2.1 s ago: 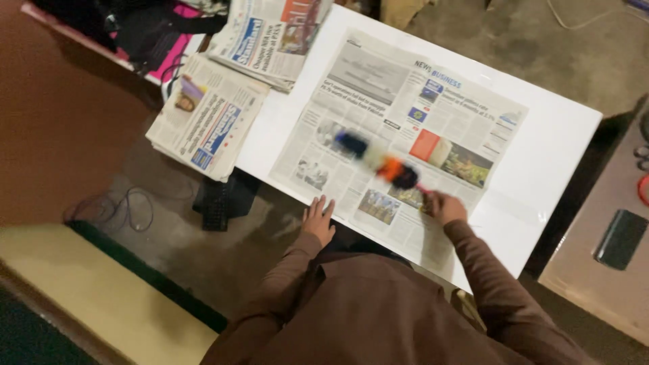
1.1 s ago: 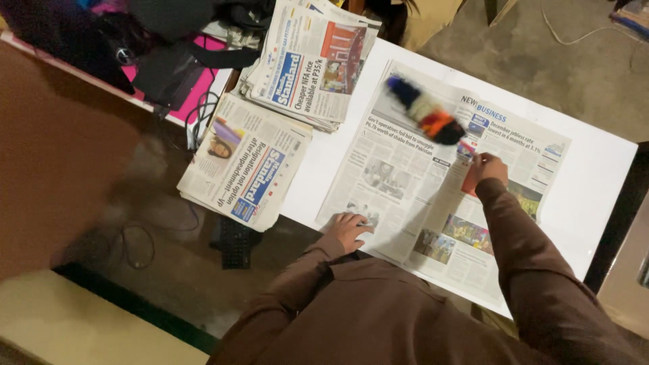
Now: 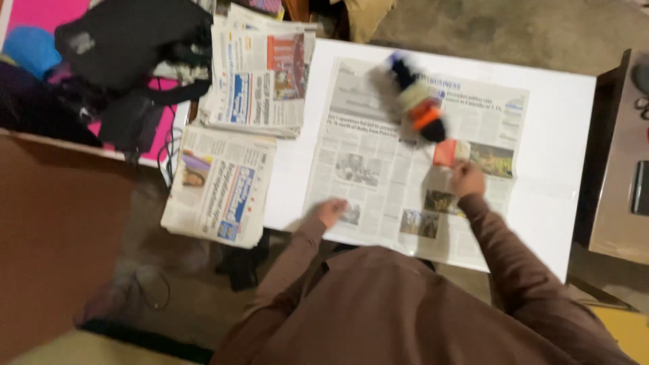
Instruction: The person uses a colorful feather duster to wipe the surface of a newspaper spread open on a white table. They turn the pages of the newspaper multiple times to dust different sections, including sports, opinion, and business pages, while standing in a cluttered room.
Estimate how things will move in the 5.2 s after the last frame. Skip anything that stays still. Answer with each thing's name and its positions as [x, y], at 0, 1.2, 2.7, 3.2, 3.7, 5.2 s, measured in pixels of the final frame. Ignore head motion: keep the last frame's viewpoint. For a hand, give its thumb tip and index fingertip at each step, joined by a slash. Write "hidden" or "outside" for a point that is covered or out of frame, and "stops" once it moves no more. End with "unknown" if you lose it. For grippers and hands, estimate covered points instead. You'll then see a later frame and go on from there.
multicolored feather duster with red handle: [425, 115] [371, 225] [406, 250] [434, 252] [478, 231] [539, 142]
left hand: [346, 206]/[345, 203] [426, 190]/[404, 178] [393, 201]/[401, 180] [397, 221]/[413, 192] [391, 218]/[410, 201] [395, 215]/[412, 199]
right hand: [458, 162]/[455, 163] [417, 252]/[406, 240] [447, 293]/[442, 285] [439, 302]/[434, 299] [453, 271]/[451, 271] [506, 178]/[499, 182]

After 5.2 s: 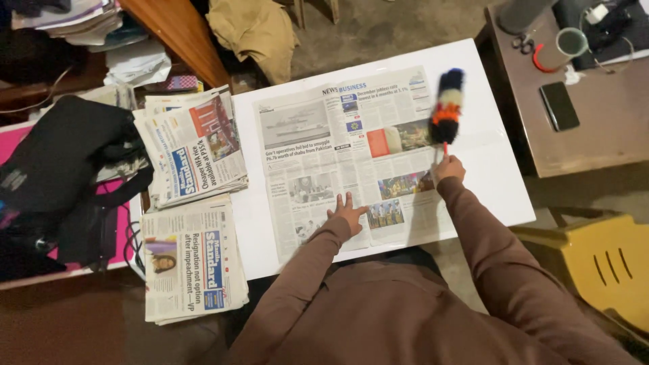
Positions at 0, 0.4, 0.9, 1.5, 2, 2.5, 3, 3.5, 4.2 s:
multicolored feather duster with red handle: [445, 116] [389, 100] [469, 110] [471, 115] stops
open newspaper with business pages: [350, 164] [350, 164] [350, 164] [350, 164] [350, 164] [351, 165] [362, 162] [364, 158] [362, 164]
left hand: [358, 228]/[368, 208] [376, 219]/[364, 205] [442, 233]/[444, 206] [446, 236]/[453, 216] [451, 234]/[447, 209] [449, 228]/[441, 208] [466, 214]/[444, 207] [446, 203]/[435, 192] [413, 203]/[403, 201]
right hand: [440, 156]/[438, 161] [430, 127]/[429, 133] [492, 159]/[500, 146] [447, 206]/[447, 203] [445, 201]/[443, 194] [445, 205]/[451, 196] [443, 201]/[452, 208] [434, 191]/[442, 198] [447, 188]/[462, 180]

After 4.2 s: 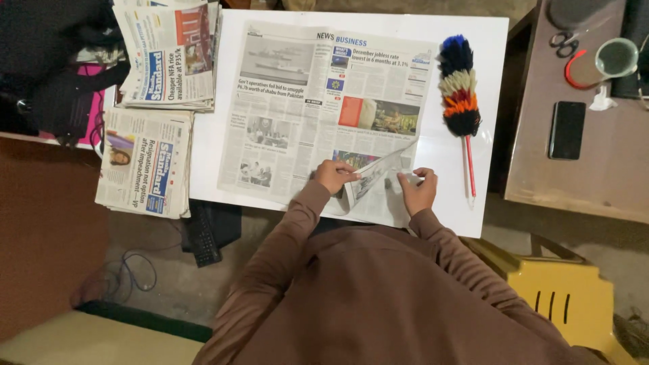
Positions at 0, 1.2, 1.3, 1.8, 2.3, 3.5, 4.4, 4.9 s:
left hand: [359, 178]/[352, 172] [372, 185]/[373, 181] [371, 185]/[373, 182] [382, 199]/[376, 178] [367, 180]/[367, 175] [234, 185]/[229, 181] [231, 178]/[228, 178] [291, 190]/[300, 167]
right hand: [401, 174]/[419, 171] [383, 174]/[380, 180] [385, 174]/[381, 179] [389, 183]/[388, 186] [395, 191]/[403, 183] [403, 193]/[409, 182] [290, 189]/[290, 164] [406, 146]/[427, 137]

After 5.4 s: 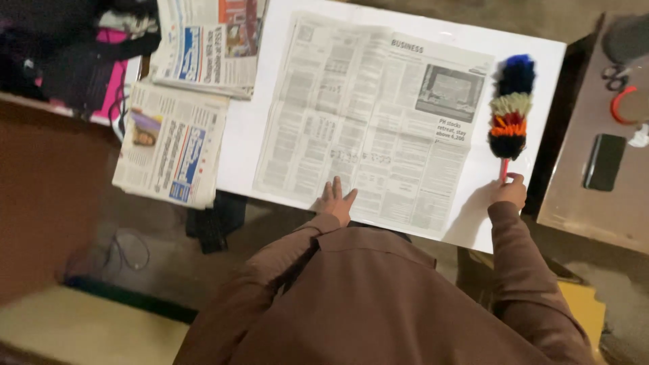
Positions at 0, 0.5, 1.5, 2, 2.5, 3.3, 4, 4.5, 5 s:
multicolored feather duster with red handle: [509, 126] [344, 157] [317, 140] [341, 91] [420, 32] [336, 76] [384, 198] [449, 223] [452, 146]
left hand: [341, 213]/[355, 189] [342, 225]/[348, 198] [328, 194]/[330, 168] [322, 188]/[329, 178] [319, 190]/[329, 181] [310, 199]/[325, 174] [343, 206]/[359, 189] [346, 211]/[364, 192] [347, 209]/[366, 191]
right hand: [498, 180]/[509, 178] [389, 185]/[387, 180] [371, 134]/[374, 129] [392, 99]/[393, 102] [436, 94]/[439, 97] [386, 86]/[393, 88] [383, 254]/[380, 250] [412, 263]/[413, 263] [429, 202]/[433, 199]

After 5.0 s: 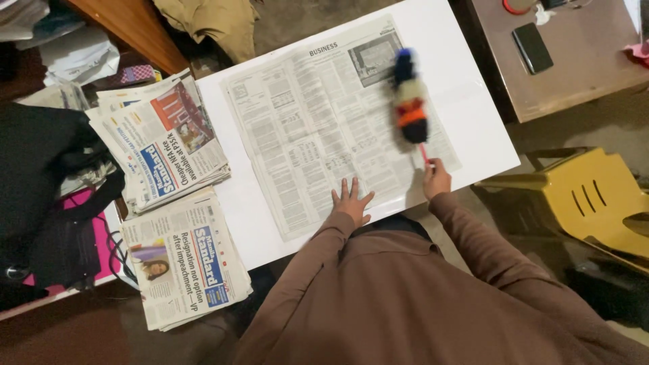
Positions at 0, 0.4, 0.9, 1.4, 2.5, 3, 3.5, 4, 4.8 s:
multicolored feather duster with red handle: [411, 113] [406, 95] [398, 78] [366, 62] [479, 76] [455, 155] [457, 157] [465, 100] [483, 90]
open newspaper with business pages: [335, 126] [335, 126] [335, 126] [335, 126] [335, 126] [335, 126] [335, 126] [335, 126] [344, 135]
left hand: [370, 217]/[374, 192] [375, 211]/[373, 194] [387, 199]/[372, 179] [392, 192]/[374, 176] [389, 198]/[372, 176] [375, 204]/[372, 178] [367, 207]/[367, 198] [376, 207]/[367, 198] [393, 200]/[379, 193]
right hand: [427, 164]/[429, 161] [423, 145]/[425, 141] [428, 124]/[424, 120] [406, 90]/[403, 88] [477, 130]/[476, 131] [460, 210]/[461, 205] [481, 208]/[482, 203] [482, 145]/[484, 139] [448, 148]/[445, 153]

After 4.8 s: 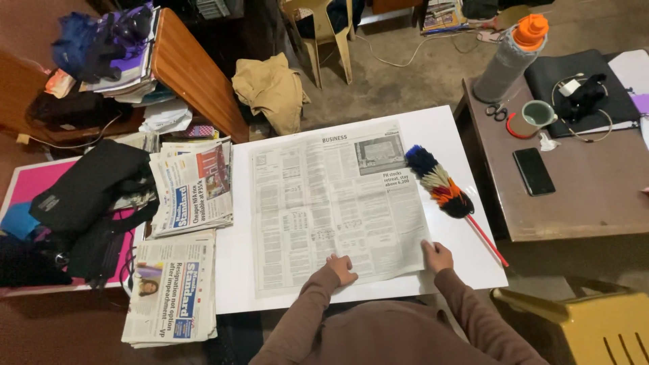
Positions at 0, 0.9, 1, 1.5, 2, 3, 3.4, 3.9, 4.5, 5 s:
left hand: [355, 277]/[348, 267] [394, 251]/[390, 239] [390, 246]/[390, 237] [381, 259]/[384, 240] [371, 283]/[374, 254] [395, 259]/[393, 228] [400, 259]/[397, 233] [398, 261]/[395, 236] [399, 257]/[399, 233] [391, 244]/[391, 231]
right hand: [423, 241]/[424, 246] [397, 227]/[396, 233] [398, 226]/[394, 232] [412, 239]/[421, 234] [411, 257]/[418, 260] [401, 226]/[400, 245] [405, 228]/[393, 244] [397, 239]/[392, 245] [405, 232]/[397, 244] [400, 243]/[396, 251]

